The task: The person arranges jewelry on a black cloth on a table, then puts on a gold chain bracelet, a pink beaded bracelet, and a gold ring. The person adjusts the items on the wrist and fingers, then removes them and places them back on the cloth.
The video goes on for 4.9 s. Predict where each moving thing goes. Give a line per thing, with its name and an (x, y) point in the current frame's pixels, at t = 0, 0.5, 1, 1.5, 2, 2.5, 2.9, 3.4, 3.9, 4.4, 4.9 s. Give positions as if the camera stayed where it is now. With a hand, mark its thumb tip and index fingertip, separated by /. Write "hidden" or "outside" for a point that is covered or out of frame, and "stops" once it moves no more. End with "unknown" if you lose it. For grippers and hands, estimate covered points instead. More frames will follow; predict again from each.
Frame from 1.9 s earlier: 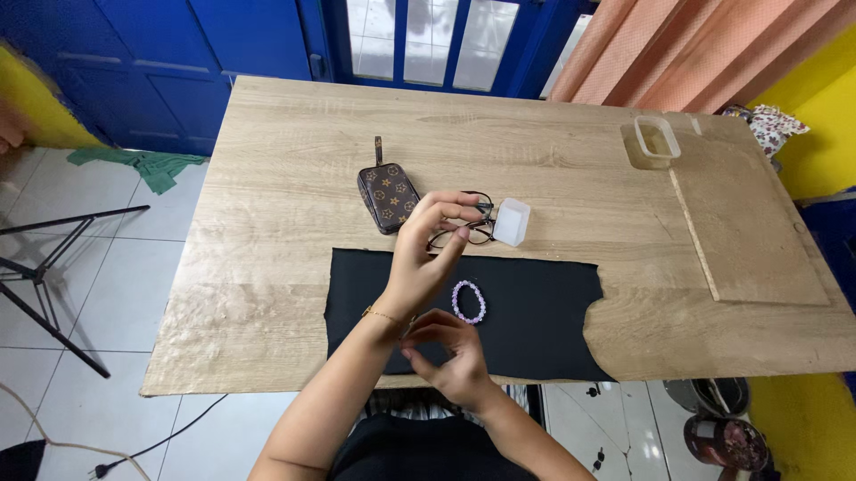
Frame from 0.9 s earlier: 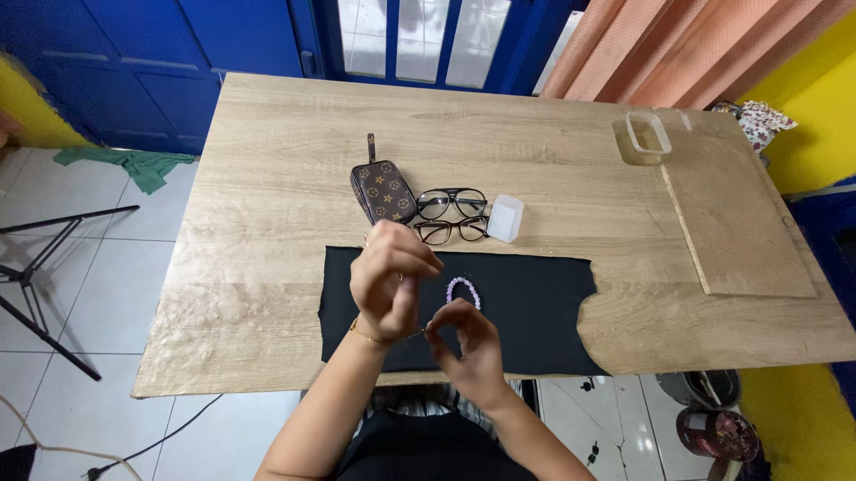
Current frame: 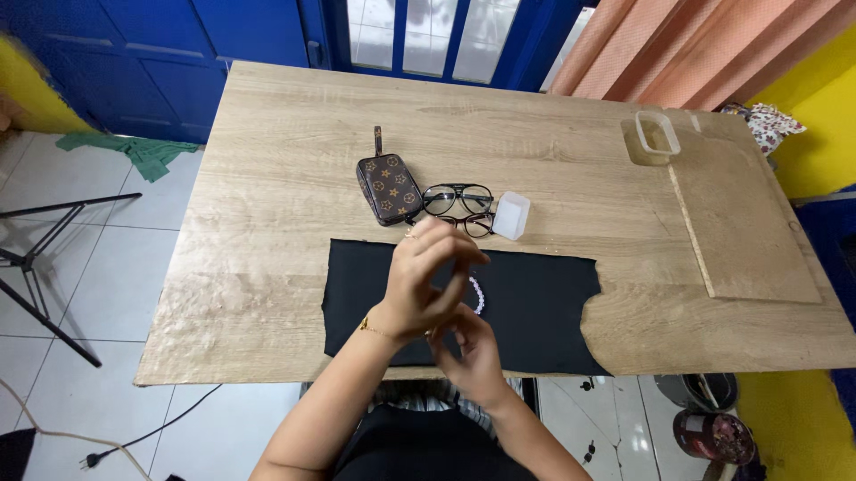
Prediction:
left hand: (460, 265)/(472, 260) (420, 221)/(430, 224) (472, 264)/(481, 267) (480, 258)/(487, 249) (456, 246)/(452, 237) (462, 266)/(462, 249) (459, 253)/(457, 242) (464, 247)/(465, 239) (472, 253)/(471, 243) stops
right hand: (429, 342)/(432, 333) (434, 345)/(439, 342) (425, 343)/(423, 318) (421, 324)/(425, 303) (402, 326)/(407, 302) (406, 326)/(411, 311) (405, 334)/(411, 322) (397, 331)/(406, 318) (401, 322)/(405, 309) (417, 325)/(424, 320) (422, 330)/(430, 322)

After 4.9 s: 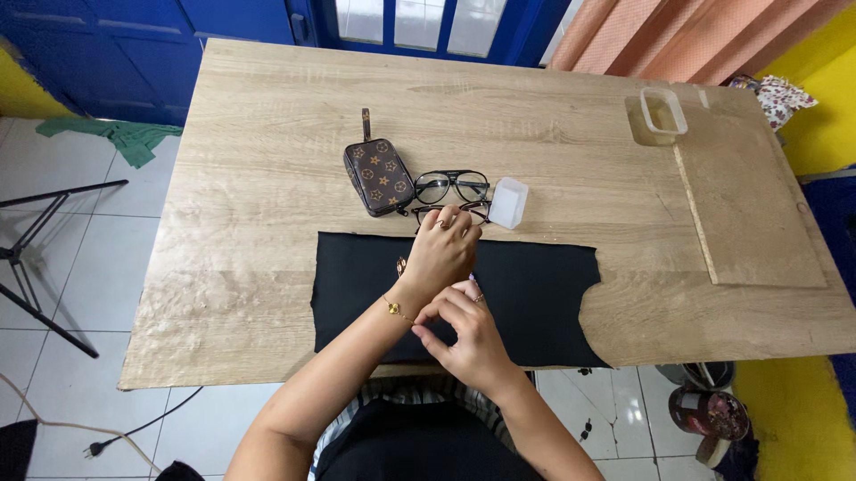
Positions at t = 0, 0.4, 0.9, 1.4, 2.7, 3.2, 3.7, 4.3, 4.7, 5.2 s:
left hand: (469, 241)/(472, 231) (485, 262)/(494, 250) (521, 285)/(529, 282) (507, 281)/(517, 278) (435, 229)/(444, 228) (444, 246)/(453, 240) (435, 249)/(450, 246) (404, 269)/(392, 243) (397, 271)/(400, 252) (400, 273)/(400, 260)
right hand: (417, 332)/(425, 323) (425, 319)/(431, 307) (393, 347)/(388, 316) (396, 349)/(396, 331) (410, 370)/(432, 376) (410, 365)/(431, 368) (421, 337)/(425, 332) (421, 288)/(425, 257) stops

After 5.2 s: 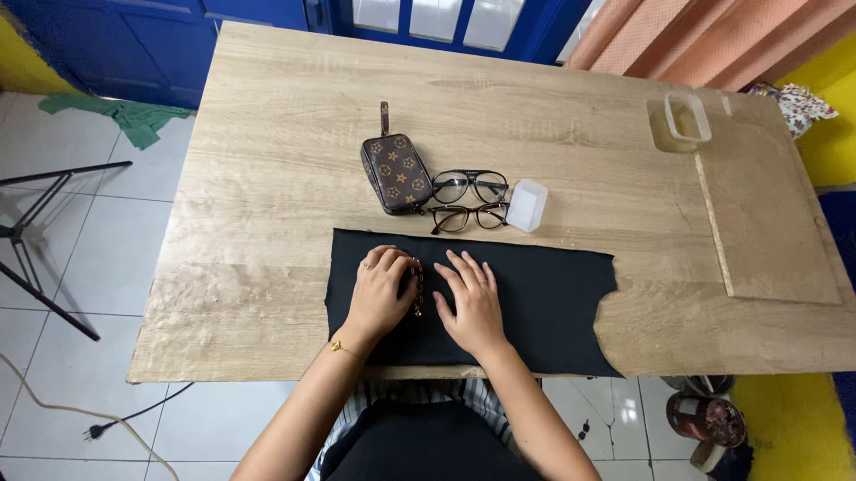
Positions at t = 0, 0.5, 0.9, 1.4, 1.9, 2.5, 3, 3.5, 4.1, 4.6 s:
gold chain-link bracelet: (419, 286) (419, 286) (418, 283) (412, 283) (436, 298) (440, 296) stops
left hand: (414, 280)/(415, 267) (418, 279)/(409, 258) (421, 290)/(404, 282) (423, 279)/(415, 275) (435, 300)/(429, 293) (438, 308)/(431, 297) (435, 304)/(430, 296) (432, 294)/(427, 288) stops
right hand: (436, 295)/(438, 266) (436, 295)/(438, 267) (437, 295)/(439, 267) (446, 294)/(446, 279) (435, 309)/(440, 299) (443, 295)/(446, 291) (443, 294)/(441, 289) (453, 291)/(454, 293) (451, 290)/(451, 289) (455, 289)/(456, 277)

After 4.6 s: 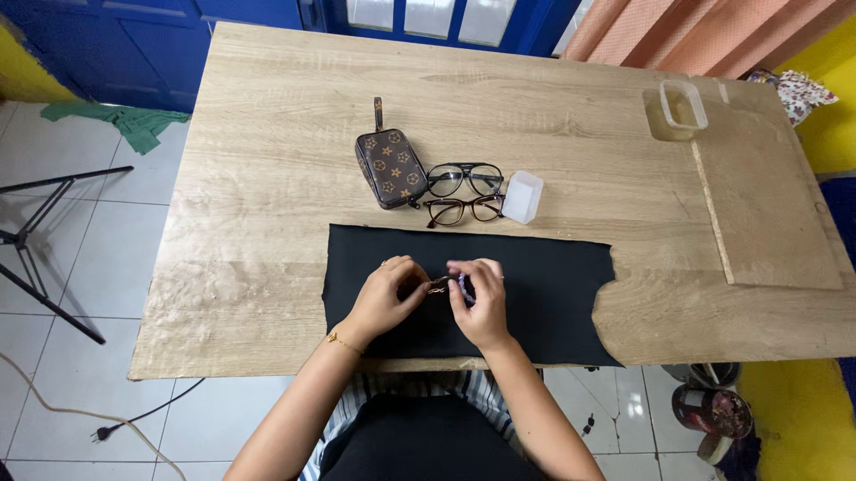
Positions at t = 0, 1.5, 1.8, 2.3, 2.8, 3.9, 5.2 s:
gold chain-link bracelet: (439, 285) (437, 293) (438, 294) (462, 295) (465, 311) (453, 327) (456, 330)
left hand: (427, 287)/(421, 281) (431, 300)/(432, 290) (433, 301)/(432, 292) (457, 300)/(451, 291) (460, 316)/(458, 309) (446, 330)/(447, 322) (445, 337)/(447, 329)
right hand: (450, 280)/(451, 269) (440, 298)/(447, 296) (440, 297)/(448, 296) (468, 295)/(474, 291) (465, 316)/(475, 310) (456, 325)/(466, 319) (450, 335)/(460, 324)

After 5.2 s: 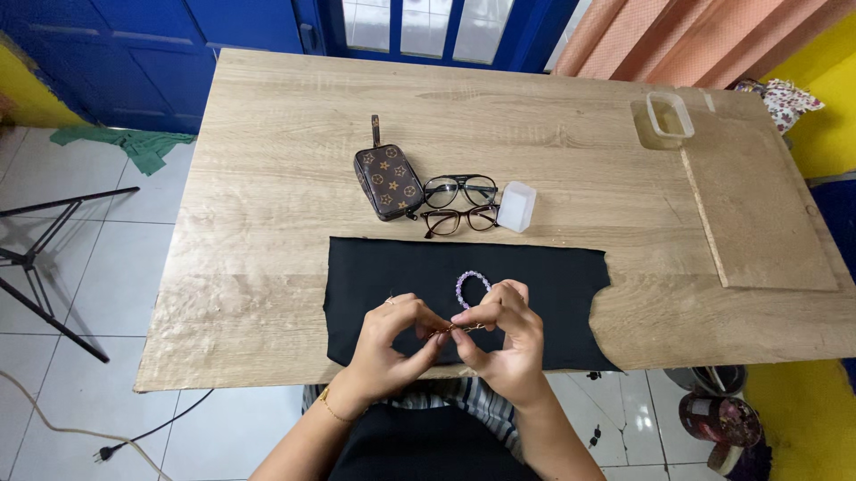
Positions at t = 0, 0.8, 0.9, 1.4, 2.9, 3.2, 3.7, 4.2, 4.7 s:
gold chain-link bracelet: (453, 329) (449, 326) (451, 322) (448, 363) (428, 402) (434, 374) (447, 408) (411, 373) (414, 345)
left hand: (443, 337)/(445, 328) (437, 322)/(438, 315) (440, 316)/(440, 309) (462, 333)/(465, 321) (514, 437)/(510, 422) (518, 424)/(512, 413) (523, 438)/(516, 428) (502, 374)/(496, 363) (492, 414)/(484, 398)
right hand: (448, 334)/(457, 323) (453, 333)/(458, 327) (453, 333)/(462, 327) (436, 352)/(447, 344) (419, 391)/(416, 382) (419, 323)/(415, 317) (451, 384)/(443, 374) (423, 339)/(411, 331) (398, 294)/(396, 294)

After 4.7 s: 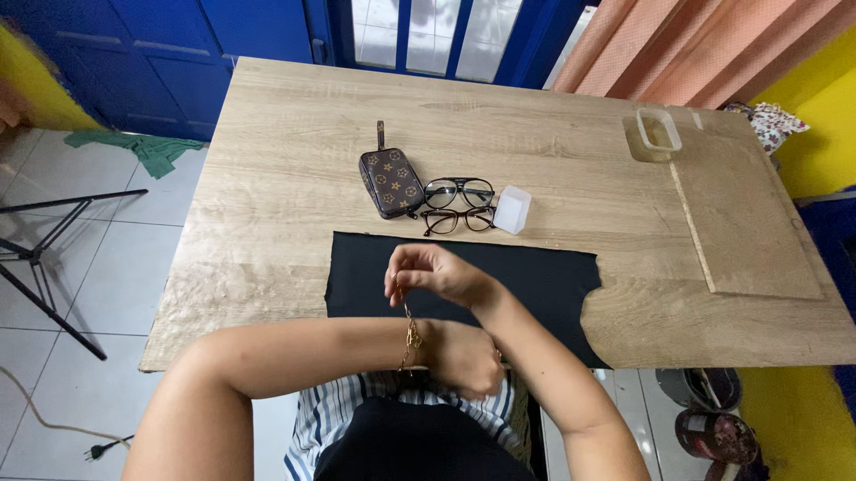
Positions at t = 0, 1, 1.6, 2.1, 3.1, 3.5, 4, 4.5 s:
gold chain-link bracelet: (411, 327) (390, 281) (388, 290) (388, 290) (401, 274) (404, 279) (408, 319) (423, 335)
left hand: (484, 400)/(477, 386) (462, 207)/(467, 222) (426, 206)/(431, 215) (421, 208)/(426, 216) (471, 217)/(473, 231) (460, 214)/(463, 226) (525, 307)/(527, 311) (514, 417)/(508, 402)
right hand: (397, 278)/(395, 279) (393, 316)/(393, 310) (402, 301)/(403, 299) (400, 305)/(399, 299) (410, 298)/(413, 292) (433, 286)/(430, 282) (450, 269)/(441, 265) (440, 280)/(435, 281)

